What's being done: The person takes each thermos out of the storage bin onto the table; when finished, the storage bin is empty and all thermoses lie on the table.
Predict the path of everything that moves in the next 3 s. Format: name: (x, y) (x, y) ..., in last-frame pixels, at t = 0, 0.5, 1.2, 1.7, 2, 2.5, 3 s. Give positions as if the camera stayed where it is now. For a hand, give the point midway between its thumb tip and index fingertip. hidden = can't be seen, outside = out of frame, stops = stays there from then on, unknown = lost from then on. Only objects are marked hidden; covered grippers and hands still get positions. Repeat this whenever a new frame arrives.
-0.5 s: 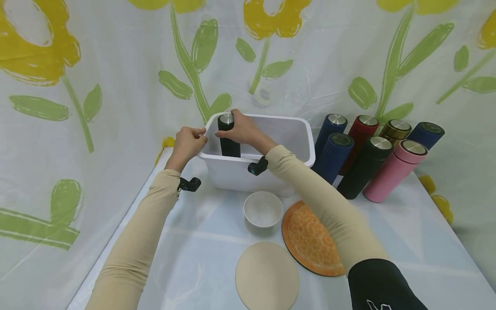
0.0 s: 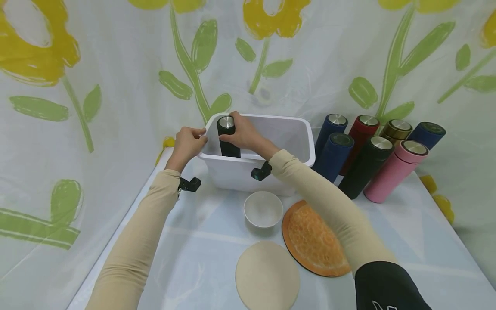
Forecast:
black thermos with silver lid: (229, 139) (237, 136) (252, 131) (270, 130) (284, 129) (301, 134) (321, 143)
right hand: (222, 127) (231, 123) (254, 119) (277, 120) (293, 120) (318, 130) (343, 140)

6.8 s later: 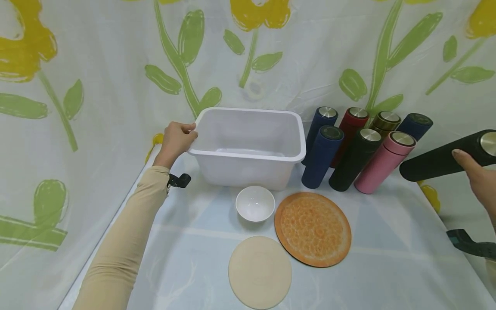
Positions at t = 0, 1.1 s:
black thermos with silver lid: (448, 158) (415, 166)
right hand: (493, 141) (438, 147)

